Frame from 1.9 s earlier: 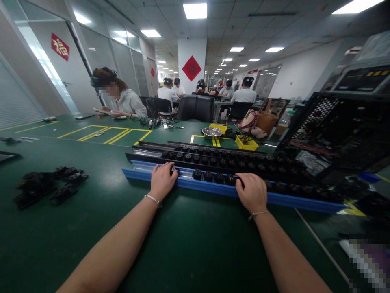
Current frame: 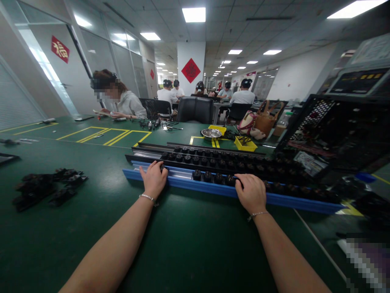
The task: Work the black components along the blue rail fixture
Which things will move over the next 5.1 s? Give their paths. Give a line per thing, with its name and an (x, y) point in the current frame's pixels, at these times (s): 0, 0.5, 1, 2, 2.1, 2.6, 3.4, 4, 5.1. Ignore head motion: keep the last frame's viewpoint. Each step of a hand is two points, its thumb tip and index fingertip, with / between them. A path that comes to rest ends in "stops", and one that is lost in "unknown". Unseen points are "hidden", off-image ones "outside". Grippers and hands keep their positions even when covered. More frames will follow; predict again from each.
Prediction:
small black plastic component: (161, 168) (159, 168) (158, 168) (156, 167) (156, 167) (155, 168) (149, 167) (139, 166) (133, 165)
left hand: (164, 168)/(164, 163) (162, 168)/(162, 163) (160, 167)/(160, 163) (158, 167)/(158, 162) (158, 167)/(158, 162) (159, 168)/(155, 162) (152, 167)/(151, 164) (144, 166)/(140, 163) (138, 165)/(135, 162)

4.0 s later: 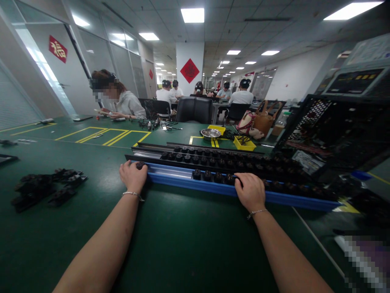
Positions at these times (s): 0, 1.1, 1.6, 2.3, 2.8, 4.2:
small black plastic component: (140, 166) (133, 165) (130, 164) stops
left hand: (144, 165)/(140, 163) (138, 165)/(134, 162) (136, 164)/(132, 162) (135, 164)/(131, 161) (135, 164)/(131, 162) (134, 167)/(130, 163)

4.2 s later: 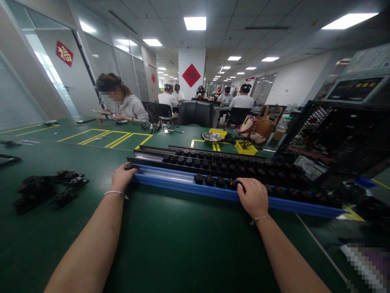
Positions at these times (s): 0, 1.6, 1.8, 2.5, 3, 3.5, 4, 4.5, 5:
small black plastic component: (129, 167) (101, 167) (81, 173) (50, 178) hidden hidden hidden hidden hidden
small black plastic component: (199, 179) (199, 179) (199, 179) (199, 179) (199, 179) (198, 178) (189, 176) (185, 177) (183, 176)
left hand: (136, 170)/(132, 165) (110, 168)/(100, 165) (86, 174)/(78, 171) (66, 175)/(42, 175) (168, 164)/(166, 156) (202, 180)/(199, 176) (192, 178)/(190, 175) (187, 177)/(186, 174) (185, 177)/(184, 174)

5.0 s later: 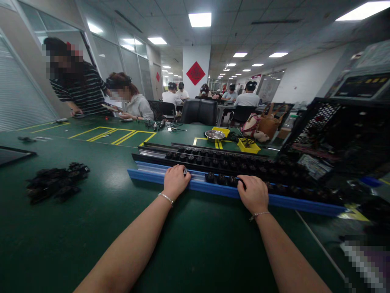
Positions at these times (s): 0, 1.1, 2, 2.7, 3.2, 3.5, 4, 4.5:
small black plastic component: (185, 172) (178, 171) (176, 170) (173, 169) (170, 168) (168, 168) (165, 167) (162, 167)
left hand: (187, 173)/(186, 171) (180, 170)/(180, 169) (178, 170)/(178, 168) (175, 169)/(175, 167) (173, 168)/(173, 167) (170, 168)/(170, 166) (167, 168)/(167, 165) (165, 167)/(164, 165)

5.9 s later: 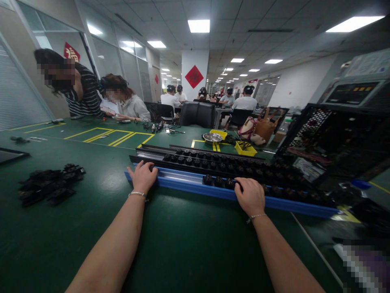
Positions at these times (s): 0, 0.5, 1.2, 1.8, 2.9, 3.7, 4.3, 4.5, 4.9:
small black plastic component: (151, 168) (147, 166) (143, 167) (139, 167) (135, 166) (129, 165) (126, 165) (111, 165) (53, 175)
left hand: (154, 168)/(154, 165) (150, 167)/(148, 164) (148, 167)/(142, 165) (144, 165)/(139, 165) (141, 165)/(135, 163) (135, 164)/(130, 162) (132, 163)/(127, 162) (115, 165)/(108, 164) (65, 171)/(52, 175)

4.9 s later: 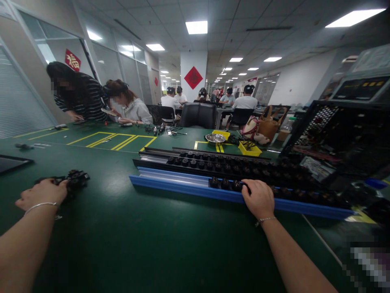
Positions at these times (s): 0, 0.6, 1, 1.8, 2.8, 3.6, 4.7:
small black plastic component: (214, 182) (214, 182) (214, 182) (215, 182) (206, 180) (200, 179) (192, 175)
left hand: (68, 177)/(55, 182) (130, 152)/(117, 142) (220, 186)/(218, 172) (215, 185)/(217, 178) (205, 183)/(207, 178) (200, 181)/(202, 176) (193, 179)/(194, 173)

